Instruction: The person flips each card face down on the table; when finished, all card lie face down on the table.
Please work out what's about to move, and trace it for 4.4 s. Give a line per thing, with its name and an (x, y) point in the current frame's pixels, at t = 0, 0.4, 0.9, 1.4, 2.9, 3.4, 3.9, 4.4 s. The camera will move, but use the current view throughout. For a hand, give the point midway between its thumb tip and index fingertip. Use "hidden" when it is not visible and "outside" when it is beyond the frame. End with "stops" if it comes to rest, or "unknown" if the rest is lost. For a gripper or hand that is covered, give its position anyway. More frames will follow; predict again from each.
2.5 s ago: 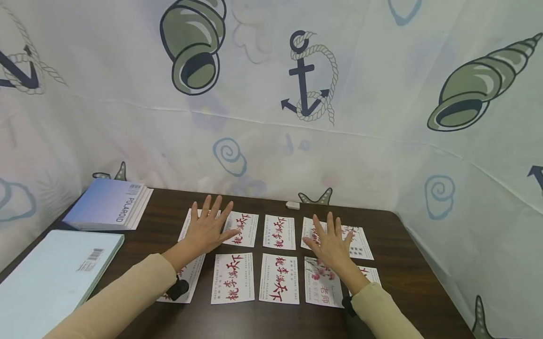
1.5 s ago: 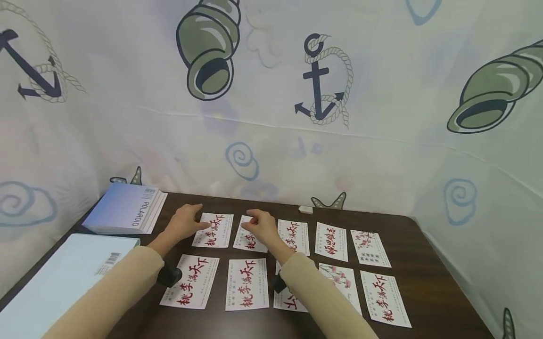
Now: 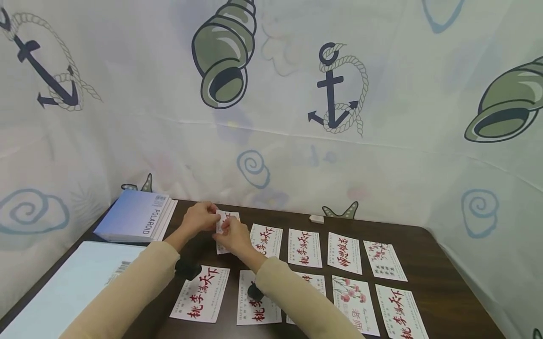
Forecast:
white card with red calligraphy: (227, 231) (227, 221) (220, 241) stops
left hand: (212, 215) (212, 219) (202, 236) (201, 237) (256, 216) (248, 229) (246, 238) (245, 239)
right hand: (214, 231) (230, 222) (230, 241) (271, 228) (256, 228) (274, 234) (272, 245) (272, 248)

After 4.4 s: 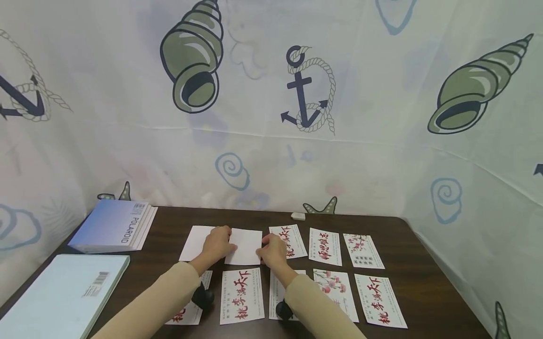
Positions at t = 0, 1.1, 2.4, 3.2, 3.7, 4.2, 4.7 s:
left hand: (226, 241) (226, 243) (267, 225) (270, 221) (275, 224) (273, 233) (267, 238)
right hand: (253, 247) (289, 230) (293, 231) (272, 236) (284, 230) (298, 231) (295, 246)

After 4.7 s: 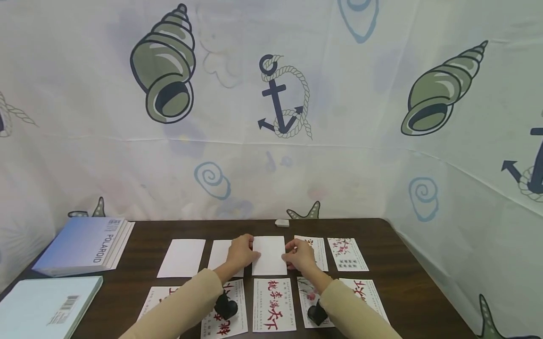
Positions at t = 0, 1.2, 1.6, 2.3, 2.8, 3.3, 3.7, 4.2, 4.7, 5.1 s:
white card with red calligraphy: (311, 253) (311, 253) (309, 252) (308, 251) (309, 251) (312, 251) (313, 247) (313, 247) (317, 242) (317, 233)
left hand: (250, 246) (252, 252) (252, 250) (268, 236) (286, 234) (290, 235) (291, 233) (293, 230) (297, 230) (297, 239)
right hand: (278, 253) (312, 241) (311, 242) (313, 241) (316, 240) (315, 238) (296, 245) (296, 247) (309, 239) (324, 231)

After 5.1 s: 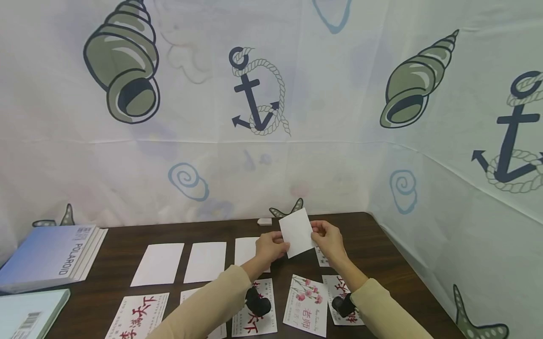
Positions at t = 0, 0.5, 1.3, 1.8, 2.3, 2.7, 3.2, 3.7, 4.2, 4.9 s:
white card with red calligraphy: (297, 233) (295, 246) (295, 252) stops
left hand: (279, 239) (274, 248) (274, 255) (273, 253) (274, 255) (273, 256) (281, 242) (305, 234) stops
right hand: (305, 230) (302, 245) (302, 252) (309, 242) (333, 234) (331, 235) (334, 236) (336, 235) (335, 235) (325, 240)

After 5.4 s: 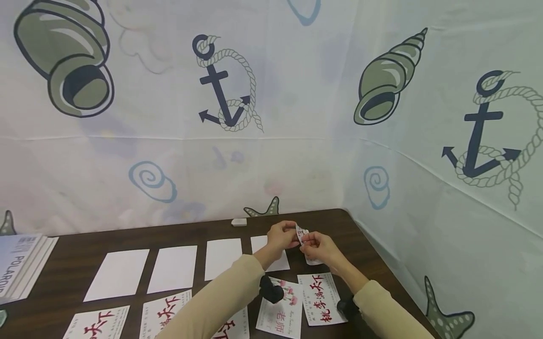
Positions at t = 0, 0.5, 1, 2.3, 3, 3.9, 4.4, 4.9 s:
white card with red blossoms and black text: (306, 244) (313, 233) (311, 240) (310, 249) (306, 253) stops
white card with red calligraphy: (96, 328) (96, 328) (96, 328) (96, 328) (96, 328) (96, 328) (96, 328) outside
left hand: (289, 228) (295, 239) (291, 242) (290, 255) (260, 244) (76, 315) outside outside
right hand: (295, 244) (318, 226) (318, 237) (317, 246) (285, 239) (123, 309) (104, 330) (105, 333)

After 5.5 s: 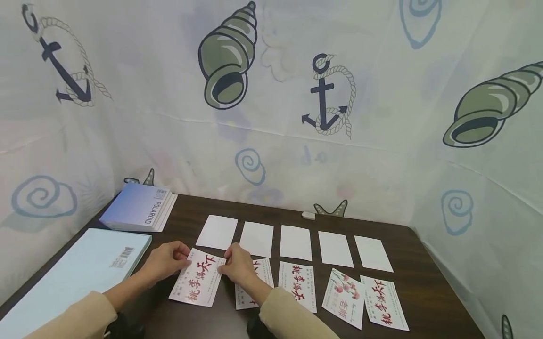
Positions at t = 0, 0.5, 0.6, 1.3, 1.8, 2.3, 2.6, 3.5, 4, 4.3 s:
white card with red calligraphy: (199, 277) (197, 273) (198, 272) (203, 263) (195, 274) stops
left hand: (182, 259) (185, 252) (189, 250) (189, 259) (178, 266) (178, 269) (178, 269) (195, 262) (228, 261) (229, 264)
right hand: (215, 263) (180, 275) (181, 275) (207, 268) (203, 283) (203, 287) (224, 273) (258, 266) stops

